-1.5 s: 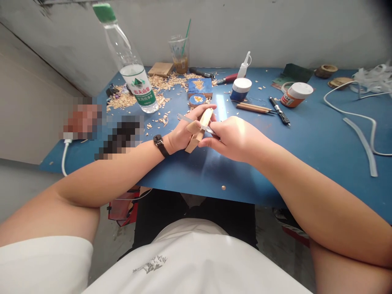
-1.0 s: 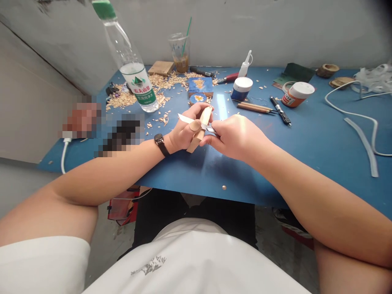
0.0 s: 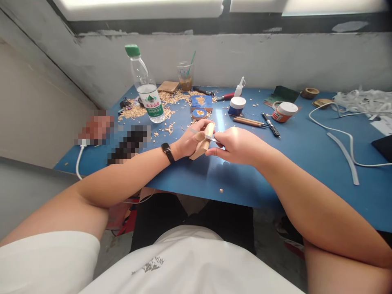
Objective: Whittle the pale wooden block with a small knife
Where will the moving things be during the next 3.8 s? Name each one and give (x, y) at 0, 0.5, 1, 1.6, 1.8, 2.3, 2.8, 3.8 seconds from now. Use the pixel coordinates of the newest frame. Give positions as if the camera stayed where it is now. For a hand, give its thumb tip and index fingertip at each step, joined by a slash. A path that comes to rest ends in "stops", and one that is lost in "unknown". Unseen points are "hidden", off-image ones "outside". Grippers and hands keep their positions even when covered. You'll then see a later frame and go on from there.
small carving knife: (211, 138) (211, 135) (214, 137) (212, 136) (212, 134) (215, 129) (213, 132) (213, 133)
left hand: (202, 130)/(214, 127) (205, 125)/(208, 128) (207, 125)/(212, 126) (207, 128)/(208, 128) (209, 125)/(206, 128) (205, 116)/(201, 126) (203, 120)/(211, 128) (212, 122)/(204, 137)
right hand: (209, 152)/(220, 151) (200, 145)/(219, 150) (209, 150)/(220, 148) (206, 146)/(221, 147) (202, 142)/(219, 148) (208, 132)/(222, 145) (211, 139)/(218, 140) (208, 139)/(220, 142)

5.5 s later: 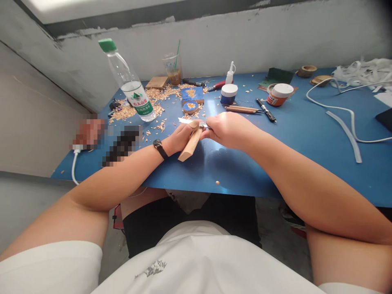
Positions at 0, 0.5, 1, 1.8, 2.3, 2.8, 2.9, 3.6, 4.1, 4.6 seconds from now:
left hand: (202, 116)/(197, 134) (201, 113)/(196, 132) (199, 116)/(196, 131) (201, 114)/(196, 133) (199, 108)/(194, 130) unknown
right hand: (197, 133)/(209, 133) (199, 134)/(213, 133) (202, 134)/(216, 136) (204, 132)/(217, 133) (196, 132)/(217, 135) (195, 136)/(209, 138) (195, 136)/(212, 136) (197, 131)/(218, 135) (200, 129)/(216, 131) (202, 132)/(216, 136)

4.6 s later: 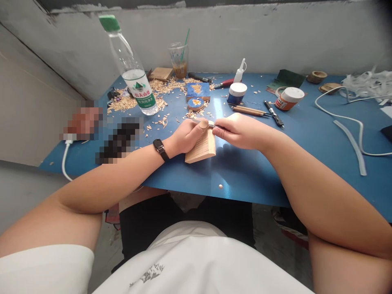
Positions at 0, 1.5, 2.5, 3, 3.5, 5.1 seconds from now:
left hand: (211, 116)/(200, 135) (207, 119)/(201, 134) (207, 116)/(195, 133) (201, 109)/(194, 131) (206, 118)/(196, 134) (213, 122)/(206, 128)
right hand: (207, 131)/(222, 137) (204, 133)/(222, 133) (193, 134)/(219, 135) (196, 135)/(222, 134) (196, 138)/(220, 140) (206, 140)/(226, 137)

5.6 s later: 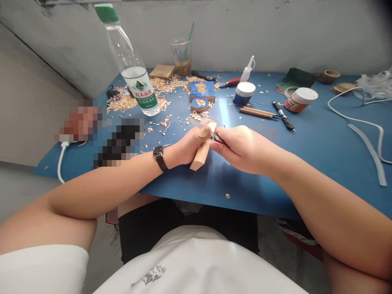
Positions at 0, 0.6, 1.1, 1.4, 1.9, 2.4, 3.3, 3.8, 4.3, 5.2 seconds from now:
pale wooden block: (204, 147) (200, 144) (206, 145) (204, 140) (204, 139) (200, 142) stops
right hand: (206, 143)/(219, 148) (201, 140)/(218, 150) (201, 159)/(215, 146) (198, 153)/(215, 146) (204, 150)/(220, 146) (201, 153)/(215, 150) (194, 147)/(216, 149) (194, 143)/(213, 147) (195, 148)/(216, 146) (195, 144)/(214, 150)

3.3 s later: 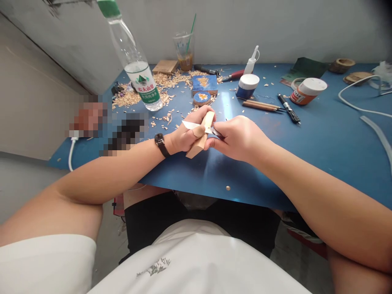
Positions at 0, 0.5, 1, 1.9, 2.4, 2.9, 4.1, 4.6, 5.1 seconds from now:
small carving knife: (211, 131) (210, 128) (213, 126) (211, 128) (220, 122) (212, 125) (217, 125) stops
left hand: (205, 133)/(210, 124) (205, 123)/(208, 121) (209, 115)/(208, 124) (212, 122)/(208, 127) (206, 108)/(201, 122) (203, 116)/(210, 117) (209, 111)/(216, 117) (211, 110)/(211, 122) (217, 119)/(210, 123)
right hand: (195, 140)/(217, 143) (196, 137)/(214, 141) (196, 142)/(218, 140) (196, 138)/(216, 143) (200, 129)/(225, 138) (200, 137)/(213, 137) (203, 135)/(219, 138) (203, 135)/(216, 136) (201, 134)/(224, 139)

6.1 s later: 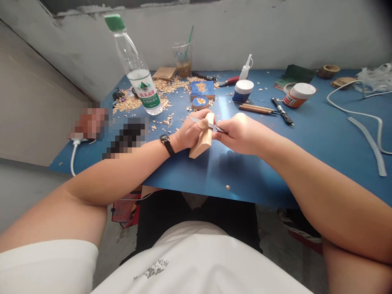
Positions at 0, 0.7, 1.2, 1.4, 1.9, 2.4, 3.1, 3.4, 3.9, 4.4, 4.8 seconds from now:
small carving knife: (216, 127) (218, 133) (217, 128) (219, 126) (217, 134) (219, 127) (218, 134) (220, 129) (217, 137) (214, 136) (219, 130)
left hand: (210, 116)/(208, 126) (211, 121)/(208, 129) (214, 119)/(207, 127) (215, 113)/(207, 127) (212, 131)/(212, 128) (215, 121)/(208, 127) (219, 127)/(208, 133) (217, 122)/(206, 133) (214, 126)/(206, 133) (213, 129)/(205, 133) (215, 121)/(204, 132)
right hand: (205, 134)/(223, 141) (207, 139)/(224, 146) (206, 134)/(226, 140) (206, 135)/(227, 139) (211, 138)/(223, 146) (207, 137)/(228, 142) (209, 142)/(232, 146) (206, 140)/(229, 144) (210, 151)/(222, 152) (213, 145)/(225, 148) (204, 143)/(228, 144)

